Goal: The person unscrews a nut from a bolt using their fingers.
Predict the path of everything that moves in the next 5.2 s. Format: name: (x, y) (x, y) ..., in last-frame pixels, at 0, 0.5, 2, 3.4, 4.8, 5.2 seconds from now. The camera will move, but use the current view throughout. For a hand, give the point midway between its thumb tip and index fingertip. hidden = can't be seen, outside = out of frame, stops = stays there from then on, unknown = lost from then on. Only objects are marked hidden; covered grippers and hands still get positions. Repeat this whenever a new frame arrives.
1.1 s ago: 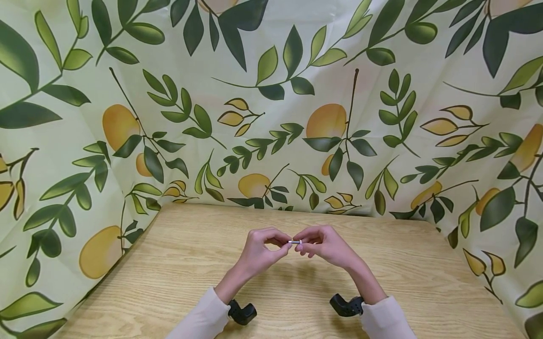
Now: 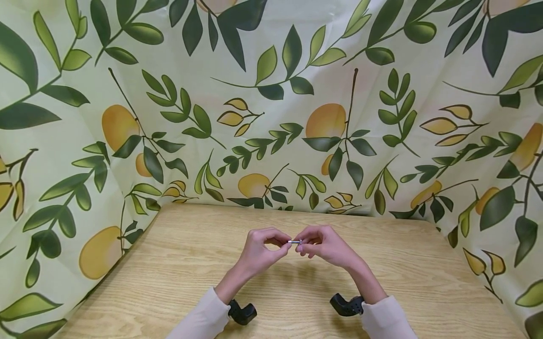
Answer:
small silver bolt: (294, 242) (295, 242) (295, 242) (294, 242) (281, 236) (268, 238)
small silver nut: (301, 243) (302, 242) (301, 243) (302, 242) (308, 236) (313, 242)
left hand: (294, 245) (294, 245) (294, 245) (294, 246) (281, 239) (269, 239)
right hand: (299, 248) (299, 249) (300, 249) (300, 248) (314, 238) (311, 243)

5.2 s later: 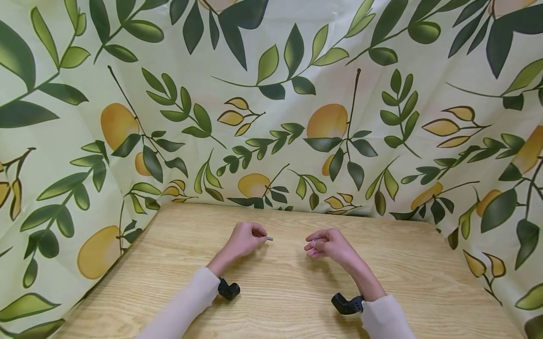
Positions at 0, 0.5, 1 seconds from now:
small silver nut: (313, 243) (310, 244) (301, 244)

